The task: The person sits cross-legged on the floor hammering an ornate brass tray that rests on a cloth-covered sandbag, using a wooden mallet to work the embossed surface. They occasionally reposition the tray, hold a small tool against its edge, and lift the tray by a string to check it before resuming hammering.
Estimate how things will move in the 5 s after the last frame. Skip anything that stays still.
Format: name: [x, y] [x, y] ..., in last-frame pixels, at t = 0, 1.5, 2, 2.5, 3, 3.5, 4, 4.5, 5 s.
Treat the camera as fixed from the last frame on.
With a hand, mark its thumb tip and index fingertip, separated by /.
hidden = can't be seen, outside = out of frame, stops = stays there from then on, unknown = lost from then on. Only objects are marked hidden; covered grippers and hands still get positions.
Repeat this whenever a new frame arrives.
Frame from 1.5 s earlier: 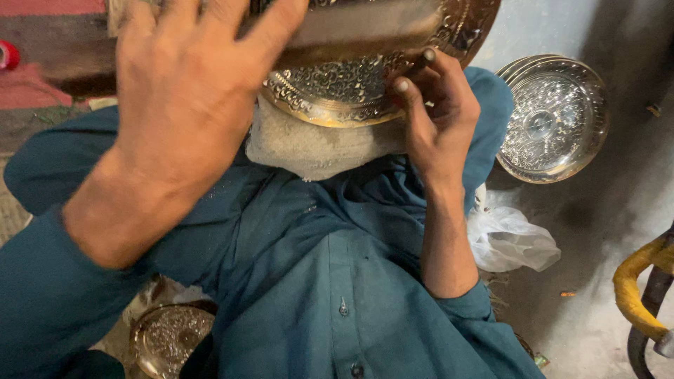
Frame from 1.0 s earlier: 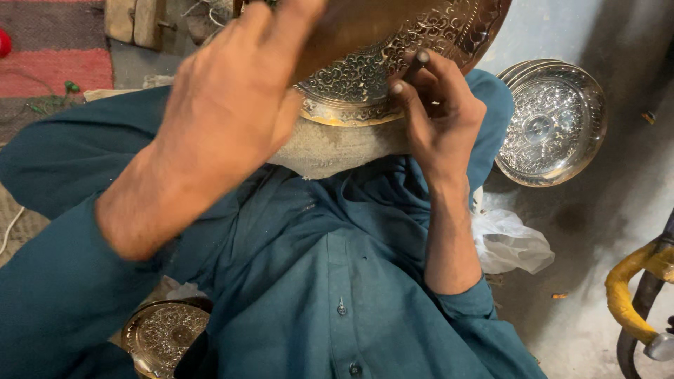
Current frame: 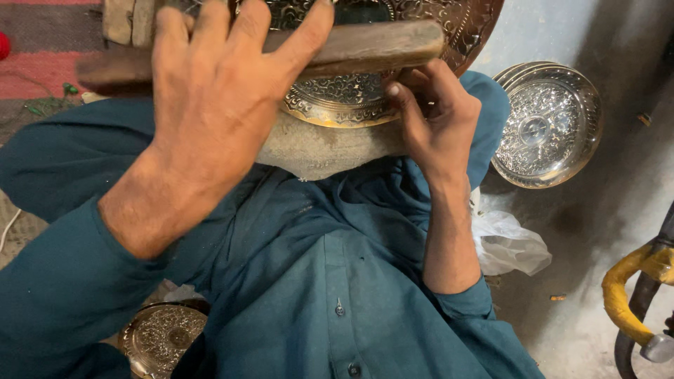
wooden mallet stick: [269, 55] [287, 63] [287, 66] [274, 68] [302, 52] [266, 76] [293, 57] [290, 64] [274, 65]
small metal punch: [403, 74] [414, 66] [411, 69] [410, 68] [409, 67] [409, 62] [421, 62] [418, 63] [415, 66]
left hand: [262, 54]/outside [259, 84]/[302, 5] [253, 73]/[318, 7] [265, 66]/[317, 6] [271, 83]/[314, 1] [249, 72]/[308, 8] [289, 84]/outside [268, 58]/[328, 2] [267, 58]/outside
right hand: [393, 86]/[400, 61] [399, 80]/[417, 53] [395, 84]/[412, 53] [394, 83]/[408, 59] [399, 83]/[414, 52] [399, 82]/[410, 56] [406, 74]/[427, 51] [403, 76]/[424, 47] [403, 77]/[416, 53]

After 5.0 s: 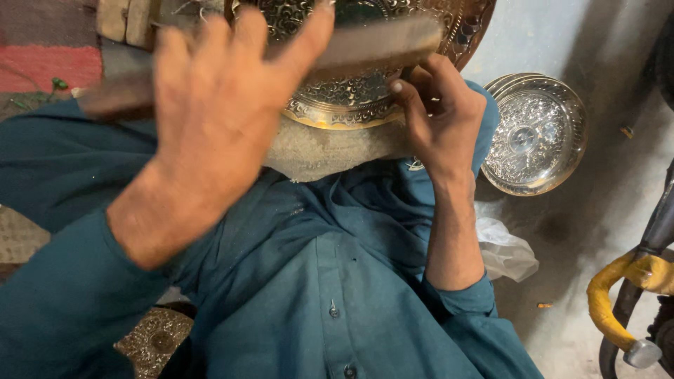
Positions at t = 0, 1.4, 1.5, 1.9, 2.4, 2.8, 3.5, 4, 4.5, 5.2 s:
wooden mallet stick: [269, 63] [295, 42] [305, 44] [285, 75] [302, 51] [310, 46] [310, 52] [242, 186] stops
small metal punch: [408, 72] [415, 65] [415, 65] [415, 65] [414, 66] [412, 67] [409, 66] [530, 79] [497, 67] [390, 105]
left hand: [261, 57]/outside [281, 81]/outside [284, 84]/outside [267, 69]/[320, 8] [268, 78]/outside [268, 76]/outside [258, 62]/outside [241, 212]/[242, 156] [258, 70]/[238, 52] [217, 116]/[217, 109]
right hand: [396, 82]/[409, 59] [402, 77]/[419, 50] [399, 78]/[419, 49] [398, 79]/[411, 54] [399, 79]/[417, 50] [402, 81]/[417, 52] [404, 84]/[413, 60] [534, 73]/[544, 67] [491, 67]/[509, 43] [383, 116]/[398, 92]

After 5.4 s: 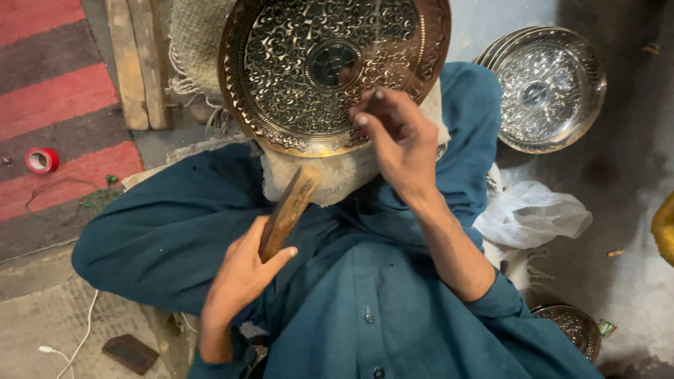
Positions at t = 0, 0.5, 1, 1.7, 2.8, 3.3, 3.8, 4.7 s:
wooden mallet stick: [274, 234] [263, 155] [282, 110] [240, 110] [290, 89] [239, 114] [269, 111] [245, 118]
small metal punch: [370, 106] [367, 101] [367, 98] hidden [370, 95] [378, 93] [373, 100] hidden
left hand: [291, 244]/[274, 222] [250, 183]/[262, 104] [249, 129]/[290, 58] [252, 110]/[293, 50] [251, 113]/[291, 33] [243, 112]/[281, 51] [249, 128]/[280, 55] [250, 116]/[285, 48]
right hand: [362, 116]/[367, 94] [358, 109]/[365, 81] [358, 114]/[363, 95] [353, 107]/[359, 83] [358, 104]/[368, 75] [357, 95]/[364, 64] [353, 96]/[362, 62] [359, 110]/[365, 84]

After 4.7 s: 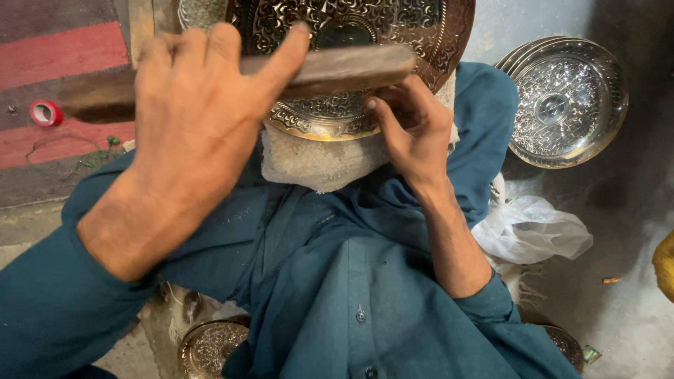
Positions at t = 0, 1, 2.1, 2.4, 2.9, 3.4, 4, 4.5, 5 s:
wooden mallet stick: [244, 82] [266, 71] [289, 71] [288, 75] [258, 86] [288, 62] [252, 65] [279, 83] [295, 80]
left hand: [255, 88]/[298, 18] [250, 83]/[305, 16] [267, 115]/[294, 22] [250, 95]/[307, 26] [259, 85]/[303, 29] [258, 93]/[294, 17] [252, 78]/[301, 10] [259, 113]/[283, 28] [266, 111]/[298, 28]
right hand: [369, 99]/[379, 72] [370, 83]/[380, 54] [372, 86]/[380, 53] [372, 85]/[383, 53] [372, 86]/[379, 55] [370, 92]/[374, 59] [374, 91]/[378, 67] [380, 87]/[385, 59] [376, 88]/[387, 67]

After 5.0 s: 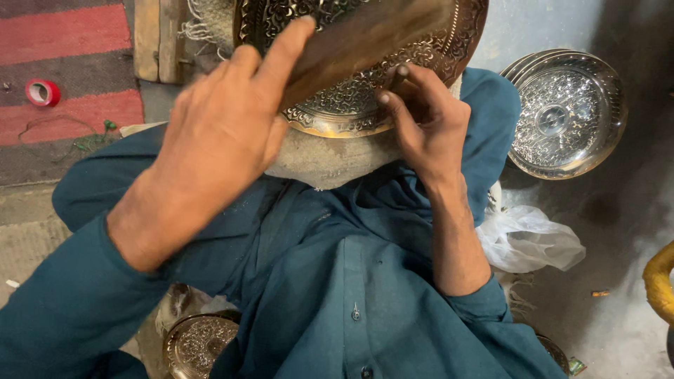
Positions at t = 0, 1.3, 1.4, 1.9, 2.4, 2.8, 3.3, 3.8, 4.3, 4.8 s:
wooden mallet stick: [300, 74] [297, 52] [257, 78] [250, 81] [287, 67] [276, 79] [287, 77] [297, 56] [297, 47] [291, 82]
left hand: [269, 104]/[307, 21] [250, 79]/[301, 17] [249, 75]/[302, 16] [242, 75]/[298, 16] [275, 107]/[288, 14] [256, 99]/[297, 23] [265, 101]/[300, 18] [243, 76]/[304, 14] [256, 71]/[306, 9] [271, 116]/[299, 33]
right hand: [380, 89]/[392, 68] [383, 93]/[391, 66] [386, 91]/[395, 61] [392, 89]/[402, 65] [387, 89]/[403, 61] [388, 91]/[402, 62] [390, 93]/[397, 70] [391, 93]/[398, 68] [394, 90]/[401, 67] [397, 88]/[408, 57]

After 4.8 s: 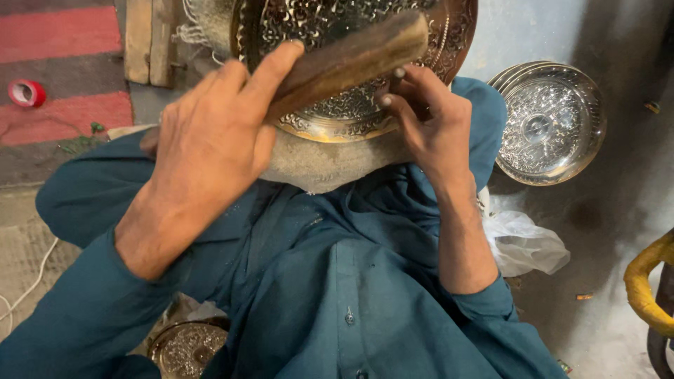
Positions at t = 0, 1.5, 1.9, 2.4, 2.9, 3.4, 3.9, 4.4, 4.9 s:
wooden mallet stick: [286, 86] [264, 90] [295, 73] [283, 76] [285, 94] [287, 99] [305, 70] [285, 84] [286, 84]
small metal punch: [394, 83] hidden [397, 80] [401, 79] [400, 79] [399, 80] [397, 80] [402, 78] [406, 76]
left hand: [265, 120]/[295, 39] [246, 92]/[293, 37] [260, 100]/[294, 24] [252, 114]/[278, 24] [265, 120]/[298, 45] [274, 120]/[298, 40] [260, 108]/[297, 38] [259, 104]/[304, 28] [255, 119]/[291, 46]

